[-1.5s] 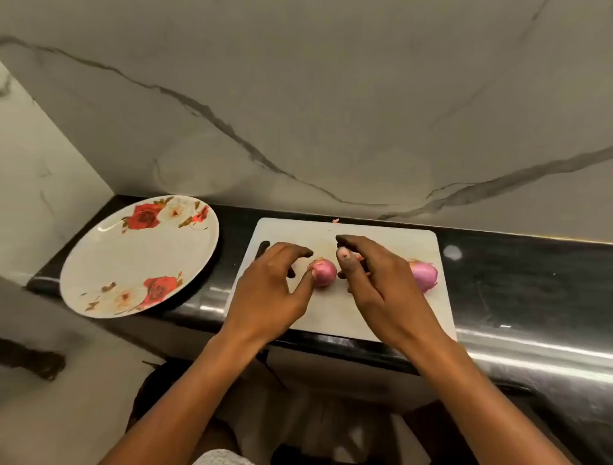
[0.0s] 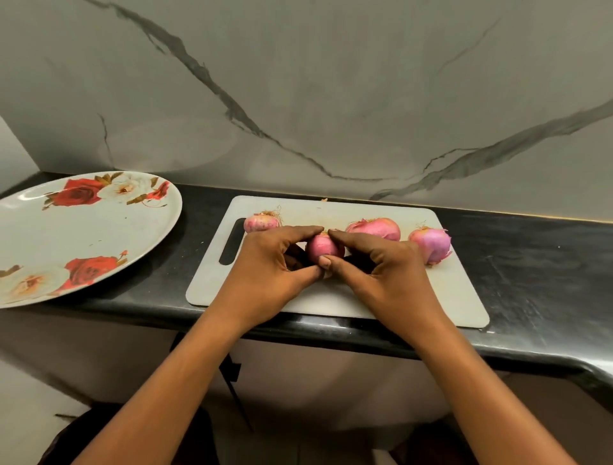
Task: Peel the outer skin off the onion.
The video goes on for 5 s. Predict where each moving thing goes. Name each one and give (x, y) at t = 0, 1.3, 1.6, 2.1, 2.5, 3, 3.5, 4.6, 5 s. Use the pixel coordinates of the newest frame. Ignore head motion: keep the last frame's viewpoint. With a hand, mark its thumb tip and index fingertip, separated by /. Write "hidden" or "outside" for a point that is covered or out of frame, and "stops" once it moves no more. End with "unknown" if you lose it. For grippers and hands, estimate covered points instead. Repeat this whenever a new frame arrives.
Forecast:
small round red onion: (325, 248) (328, 243) (335, 238) (342, 232) (331, 247) (326, 247) (310, 228) (318, 239) (328, 243)
left hand: (327, 264)/(325, 224) (319, 254)/(320, 221) (307, 247)/(309, 226) (300, 240)/(300, 227) (328, 272)/(329, 219) (331, 271)/(323, 223) (319, 249)/(306, 210) (325, 254)/(316, 220) (325, 255)/(329, 223)
right hand: (328, 260)/(330, 231) (322, 267)/(331, 223) (327, 259)/(339, 220) (336, 252)/(348, 214) (331, 258)/(331, 224) (350, 249)/(343, 228) (342, 251)/(343, 237) (327, 275)/(329, 215) (328, 271)/(334, 216)

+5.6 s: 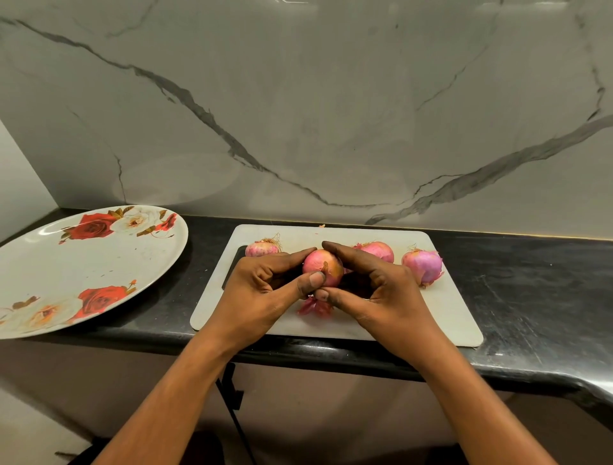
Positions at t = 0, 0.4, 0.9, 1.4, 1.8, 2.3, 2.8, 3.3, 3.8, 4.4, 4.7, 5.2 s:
small round red onion: (323, 268) (327, 264) (326, 268) (330, 266) (339, 265) (351, 252) (335, 263) (330, 264) stops
left hand: (314, 278)/(322, 251) (316, 272)/(322, 247) (318, 277)/(325, 254) (314, 281)/(316, 251) (308, 278)/(311, 263) (302, 275)/(302, 259) (316, 283)/(314, 247) (316, 280)/(318, 246) stops
right hand: (325, 294)/(329, 241) (323, 291)/(334, 242) (324, 292)/(329, 237) (328, 287)/(333, 245) (331, 282)/(344, 246) (354, 259)/(351, 232) (331, 282)/(337, 242) (343, 279)/(336, 239) (333, 284)/(334, 242) (339, 285)/(333, 247) (331, 286)/(333, 247) (353, 286)/(336, 245)

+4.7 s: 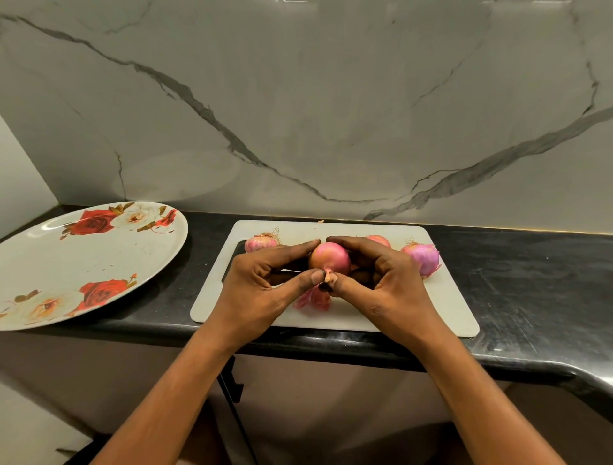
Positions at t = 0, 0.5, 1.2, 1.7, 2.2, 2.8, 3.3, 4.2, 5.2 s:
small round red onion: (329, 260) (330, 261) (318, 255) (312, 251) (315, 250) (320, 258) (320, 263) (318, 257) (321, 263)
left hand: (314, 276)/(315, 239) (316, 274)/(318, 238) (312, 265)/(315, 232) (300, 258)/(303, 232) (304, 258)/(311, 224) (319, 279)/(315, 230) (319, 280)/(319, 235) (316, 276)/(313, 228) (320, 281)/(317, 233)
right hand: (329, 278)/(331, 239) (351, 278)/(334, 237) (330, 272)/(327, 244) (343, 258)/(339, 246) (333, 267)/(333, 235) (331, 269)/(332, 235) (333, 268)/(324, 250) (331, 272)/(330, 237) (333, 275)/(332, 241)

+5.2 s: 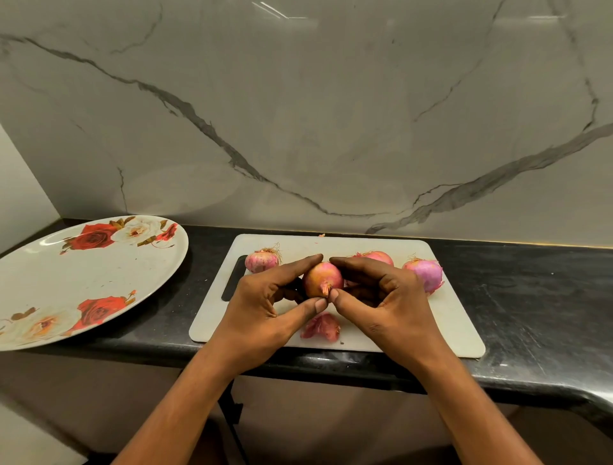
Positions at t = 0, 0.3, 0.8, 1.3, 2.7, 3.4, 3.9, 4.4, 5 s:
right hand: (335, 293)/(334, 259) (345, 288)/(339, 254) (332, 291)/(332, 252) (333, 293)/(331, 257) (333, 297)/(333, 265) (347, 292)/(332, 261) (349, 282)/(337, 260) (335, 285)/(334, 253) (337, 291)/(330, 262)

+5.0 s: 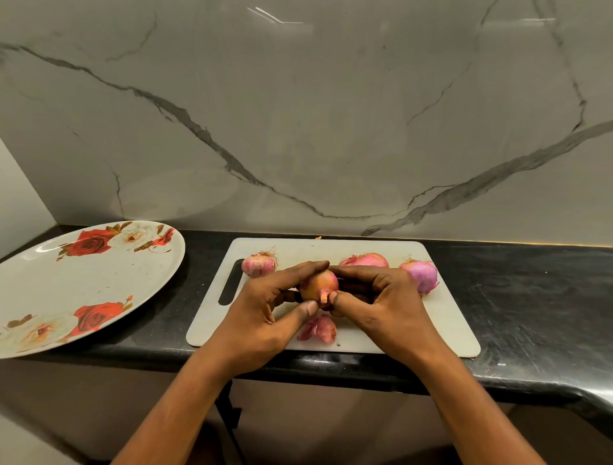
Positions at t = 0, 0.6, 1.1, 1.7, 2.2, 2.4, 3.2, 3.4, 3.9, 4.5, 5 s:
small round red onion: (319, 288) (314, 279) (312, 276) (319, 285) (312, 275) (316, 280) (319, 282) (319, 282) (316, 281) (319, 285) (309, 272)
left hand: (311, 304)/(321, 260) (309, 294)/(311, 252) (307, 294)/(309, 250) (312, 300)/(311, 256) (309, 295)/(309, 250) (310, 298)/(312, 253) (310, 300)/(312, 255) (310, 301)/(311, 256) (309, 296)/(312, 252) (308, 301)/(316, 258) (303, 289)/(305, 243)
right hand: (333, 293)/(326, 265) (344, 283)/(335, 260) (344, 285)/(335, 268) (342, 293)/(331, 265) (336, 284)/(333, 260) (329, 291)/(327, 258) (333, 293)/(329, 262) (339, 290)/(329, 262) (331, 292)/(327, 260) (344, 293)/(328, 266) (349, 279)/(341, 265)

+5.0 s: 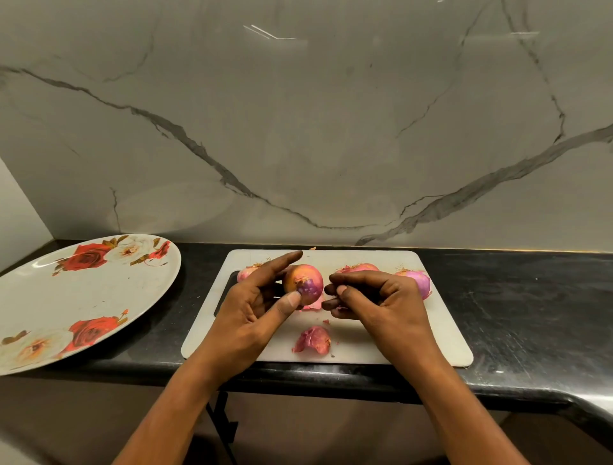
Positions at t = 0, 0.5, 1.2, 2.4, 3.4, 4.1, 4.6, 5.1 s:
left hand: (297, 300)/(298, 254) (309, 308)/(299, 268) (308, 316)/(306, 267) (305, 314)/(304, 266) (308, 313)/(300, 267) (306, 312)/(303, 264) (305, 313)/(303, 265) (303, 305)/(297, 261)
right hand: (342, 290)/(333, 276) (322, 299)/(316, 276) (324, 309)/(319, 276) (334, 299)/(323, 280) (334, 293)/(330, 289) (325, 300)/(322, 275) (333, 299)/(324, 278) (331, 296)/(329, 287)

